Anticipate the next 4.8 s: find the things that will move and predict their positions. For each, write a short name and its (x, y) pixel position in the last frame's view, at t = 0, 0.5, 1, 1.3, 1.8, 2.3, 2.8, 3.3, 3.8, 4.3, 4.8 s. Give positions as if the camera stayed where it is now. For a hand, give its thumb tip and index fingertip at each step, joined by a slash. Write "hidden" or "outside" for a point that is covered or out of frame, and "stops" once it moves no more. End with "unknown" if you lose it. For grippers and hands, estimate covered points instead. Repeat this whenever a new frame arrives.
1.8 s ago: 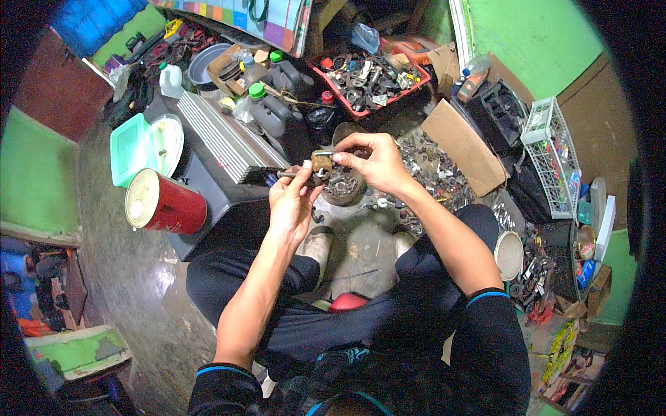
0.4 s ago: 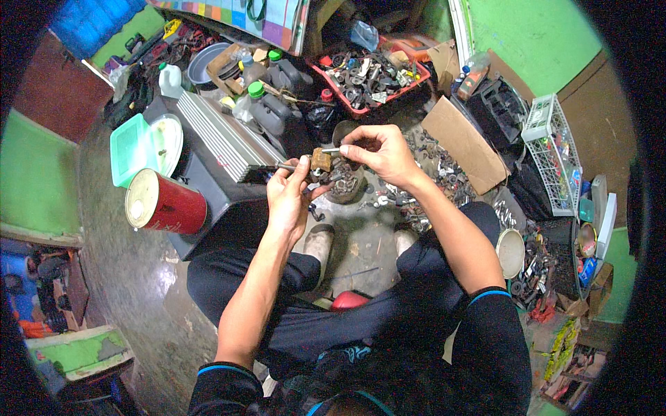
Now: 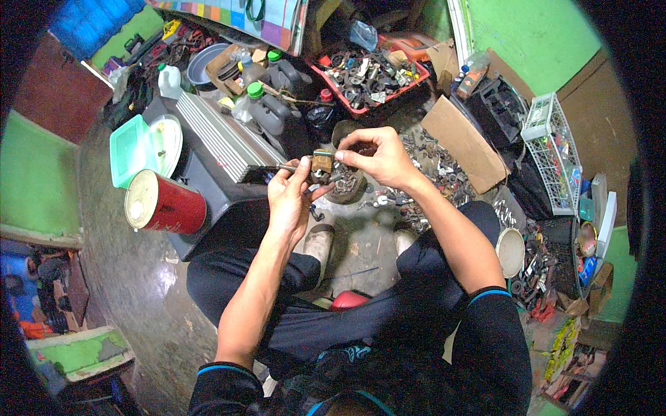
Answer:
brown block magnet with metal parts stuck to it: (322, 164) (312, 162) (321, 165) (323, 164) (295, 157) (290, 158) (293, 159) (295, 160) (302, 157) (323, 166) (308, 158)
left hand: (303, 157)/(313, 160) (295, 157)/(305, 160) (301, 160)/(312, 159) (302, 160)/(314, 158) (279, 157)/(291, 155) (275, 159)/(285, 158) (278, 160)/(287, 159) (280, 160)/(288, 160) (289, 156)/(294, 159) (304, 159)/(307, 162) (290, 157)/(306, 156)
right hand: (340, 157)/(341, 153) (328, 171)/(325, 153) (337, 164)/(339, 156) (341, 156)/(341, 148) (362, 140)/(357, 134) (349, 159)/(345, 146) (352, 149)/(351, 137) (364, 165)/(357, 163) (362, 131)/(360, 124) (337, 156)/(337, 150) (338, 160)/(341, 156)

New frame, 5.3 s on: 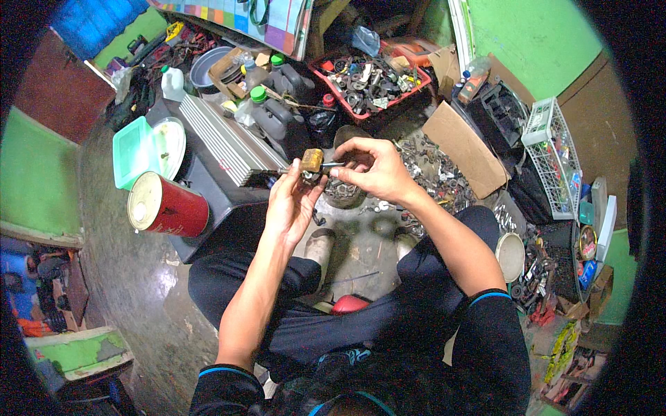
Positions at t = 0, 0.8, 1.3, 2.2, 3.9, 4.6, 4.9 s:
left hand: (292, 162)/(309, 160) (299, 166)/(302, 165) (312, 173)/(302, 176) (294, 166)/(284, 173) (308, 172)/(304, 182) (326, 182)/(306, 177) (325, 184)/(305, 168)
right hand: (336, 171)/(337, 160) (331, 181)/(333, 164) (327, 178)/(336, 169) (335, 169)/(338, 165) (333, 185)/(329, 173) (347, 148)/(348, 139) (339, 156)/(341, 141)

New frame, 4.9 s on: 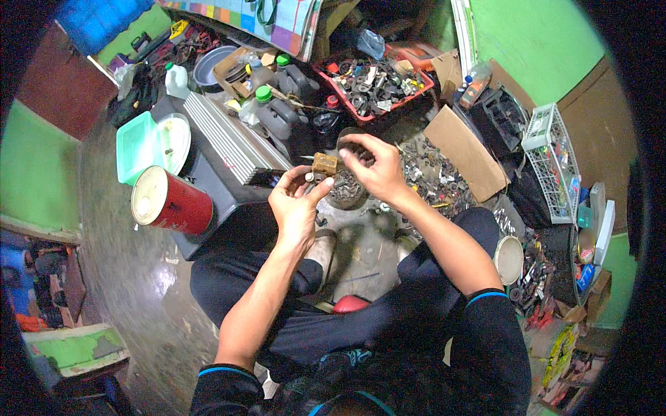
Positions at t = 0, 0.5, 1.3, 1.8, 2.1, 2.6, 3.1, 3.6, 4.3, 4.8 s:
brown block magnet with metal parts stuck to it: (325, 165) (331, 161) (335, 162) (333, 167) (334, 166) (342, 154) (340, 157) (379, 128) (415, 130) (457, 150)
small round metal piece: hidden hidden hidden hidden hidden hidden hidden (302, 174) (331, 178) (344, 153)
left hand: (330, 183)/(310, 167) (331, 181)/(317, 165) (333, 178)/(314, 156) (330, 182)/(318, 160) (330, 183)/(317, 158) (330, 174)/(323, 145) (333, 178)/(319, 165) (319, 168)/(312, 173) (330, 177)/(328, 174) (343, 152)/(341, 152)
right hand: (344, 156)/(346, 141) (336, 172)/(338, 148) (339, 172)/(340, 149) (339, 175)/(339, 153) (341, 173)/(342, 153) (355, 160)/(349, 133) (351, 160)/(346, 141) (388, 126)/(388, 116) (429, 121)/(416, 121) (466, 142)/(455, 140)

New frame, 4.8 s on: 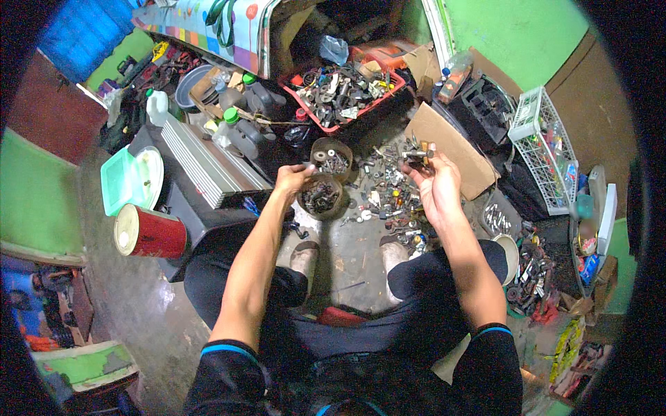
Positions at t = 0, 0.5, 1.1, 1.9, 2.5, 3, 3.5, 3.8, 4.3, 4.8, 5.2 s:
brown block magnet with metal parts stuck to it: (420, 156) (398, 156) (403, 150) (390, 157) (400, 156) (389, 162) (384, 163) (383, 162) (423, 135) (425, 133) (414, 136)
left hand: (310, 167)/(309, 167) (374, 162)/(371, 151) (383, 189)/(375, 154) (361, 164)/(360, 155) (360, 159)/(366, 156) (371, 173)/(372, 163) (358, 168)/(357, 156) (349, 163)/(353, 151) (323, 149)/(322, 150) (310, 170)/(304, 164) (325, 160)/(318, 155)
right hand: (429, 145)/(417, 144) (410, 156)/(407, 146) (415, 154)/(411, 137) (399, 166)/(398, 143) (414, 164)/(403, 138) (399, 169)/(389, 149) (391, 171)/(387, 148) (397, 166)/(394, 145) (432, 140)/(430, 122) (434, 140)/(431, 123) (421, 143)/(420, 125)

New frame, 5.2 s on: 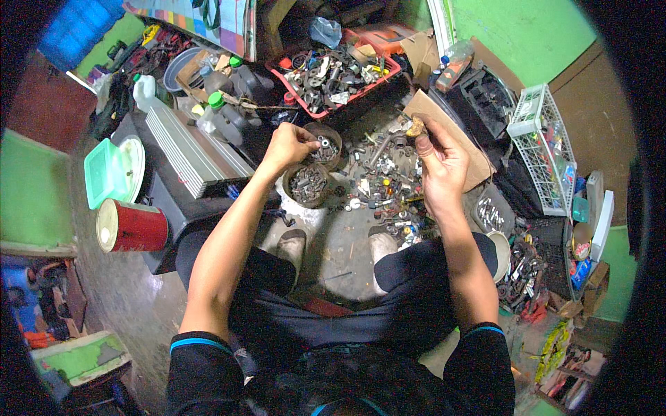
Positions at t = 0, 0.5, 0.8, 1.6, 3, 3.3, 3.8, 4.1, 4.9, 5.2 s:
brown block magnet with metal parts stuck to it: (410, 127) (391, 133) (378, 140) (377, 141) (388, 136) (372, 153) (370, 154) (421, 172) (416, 195) (388, 190)
left hand: (314, 146)/(308, 141) (348, 152)/(348, 144) (352, 167)/(347, 152) (340, 164)/(332, 180) (361, 141)/(361, 130) (368, 167)/(362, 137) (359, 161)/(362, 144) (403, 177)/(414, 161) (401, 201)/(406, 195) (364, 191)/(372, 185)
right hand: (418, 135)/(417, 115) (397, 141)/(398, 122) (383, 149)/(385, 127) (390, 141)/(379, 129) (401, 139)/(397, 125) (378, 161)/(380, 134) (378, 175)/(383, 141) (428, 193)/(440, 174) (444, 197)/(448, 185) (387, 206)/(394, 179)

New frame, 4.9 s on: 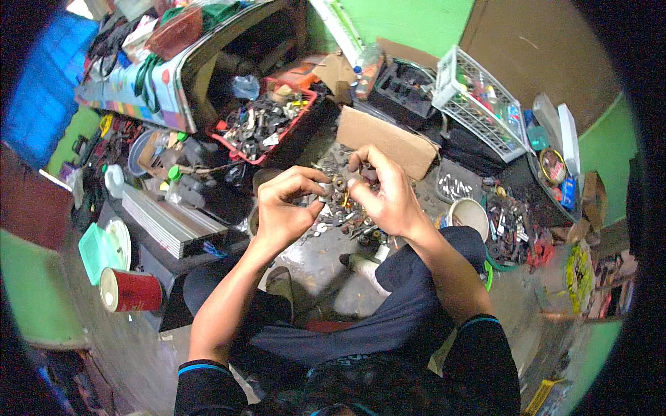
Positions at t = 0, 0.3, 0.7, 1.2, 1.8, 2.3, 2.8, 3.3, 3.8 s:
brown block magnet with metal parts stuck to it: (332, 190) (307, 195) (284, 197) (227, 191) (192, 201) (202, 199) (221, 205) (221, 205) (192, 201)
left hand: (322, 200)/(321, 193) (291, 204)/(292, 196) (292, 212)/(279, 192) (236, 201)/(222, 202) (202, 208)/(188, 210) (210, 207)/(195, 204) (228, 211)/(216, 200) (229, 211)/(216, 203) (202, 204)/(188, 203)
right hand: (353, 181)/(354, 171) (309, 208)/(308, 185) (287, 190)/(287, 184) (294, 132)/(295, 131) (271, 207)/(274, 199) (252, 194)/(254, 190) (228, 211)/(223, 197) (228, 211)/(230, 203) (245, 197)/(249, 189)

